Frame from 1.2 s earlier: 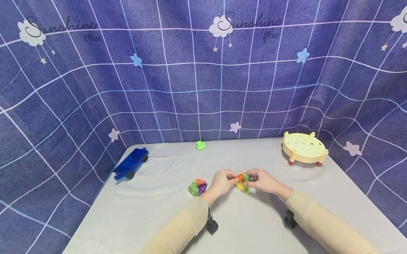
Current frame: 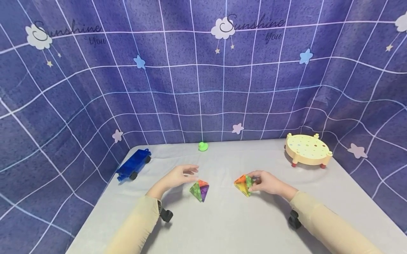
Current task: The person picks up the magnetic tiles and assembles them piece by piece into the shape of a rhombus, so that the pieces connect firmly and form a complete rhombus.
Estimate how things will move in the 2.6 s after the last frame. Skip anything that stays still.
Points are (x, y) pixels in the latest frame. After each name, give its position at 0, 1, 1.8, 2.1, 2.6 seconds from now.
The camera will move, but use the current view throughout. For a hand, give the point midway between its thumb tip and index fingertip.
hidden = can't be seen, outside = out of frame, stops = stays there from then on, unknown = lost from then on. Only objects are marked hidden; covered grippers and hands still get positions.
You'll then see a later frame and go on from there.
orange, yellow and green magnetic tile pyramid: (244, 185) (239, 186) (231, 184) stops
green, purple and orange magnetic tile pyramid: (200, 190) (203, 188) (214, 185) stops
left hand: (194, 173) (197, 188) (208, 185) stops
right hand: (243, 184) (237, 187) (228, 184) stops

